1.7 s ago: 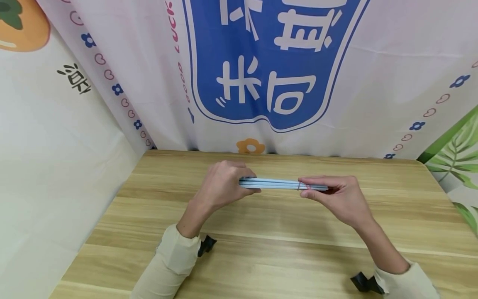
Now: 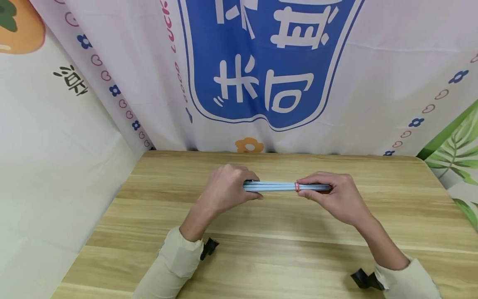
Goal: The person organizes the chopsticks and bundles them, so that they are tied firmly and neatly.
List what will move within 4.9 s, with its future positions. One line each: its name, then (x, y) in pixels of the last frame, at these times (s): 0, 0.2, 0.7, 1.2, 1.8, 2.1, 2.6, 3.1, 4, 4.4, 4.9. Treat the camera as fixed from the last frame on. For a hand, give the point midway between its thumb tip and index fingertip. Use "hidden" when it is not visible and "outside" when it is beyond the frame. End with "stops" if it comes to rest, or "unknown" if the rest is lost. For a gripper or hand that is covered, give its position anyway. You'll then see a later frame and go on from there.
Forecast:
left hand: (253, 191) (248, 189) (254, 195) (256, 194) (259, 194) stops
right hand: (293, 189) (296, 187) (291, 195) (292, 194) (292, 195) (286, 197) (287, 195) (290, 193) (289, 196) (284, 197) (288, 194)

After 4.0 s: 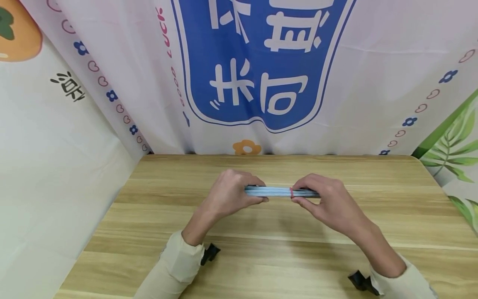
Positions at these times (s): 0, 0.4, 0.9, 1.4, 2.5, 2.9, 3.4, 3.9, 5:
red rubber band: (291, 193) (291, 195) (288, 191) (289, 194) (288, 195) (288, 197) (287, 196) (278, 190) (278, 194)
left hand: (259, 195) (260, 197) (259, 194) (260, 195) (261, 198) (261, 200) (261, 199) (255, 194) (244, 195)
right hand: (286, 197) (280, 198) (285, 195) (282, 197) (281, 199) (279, 200) (278, 198) (299, 193) (303, 198)

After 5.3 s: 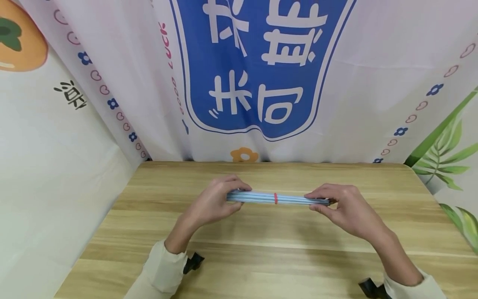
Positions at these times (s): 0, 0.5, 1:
bundle of light blue chopsticks: (277, 199) (274, 200) (271, 210)
red rubber band: (276, 199) (274, 200) (270, 210)
left hand: (240, 198) (239, 202) (237, 211)
right hand: (300, 203) (296, 202) (292, 212)

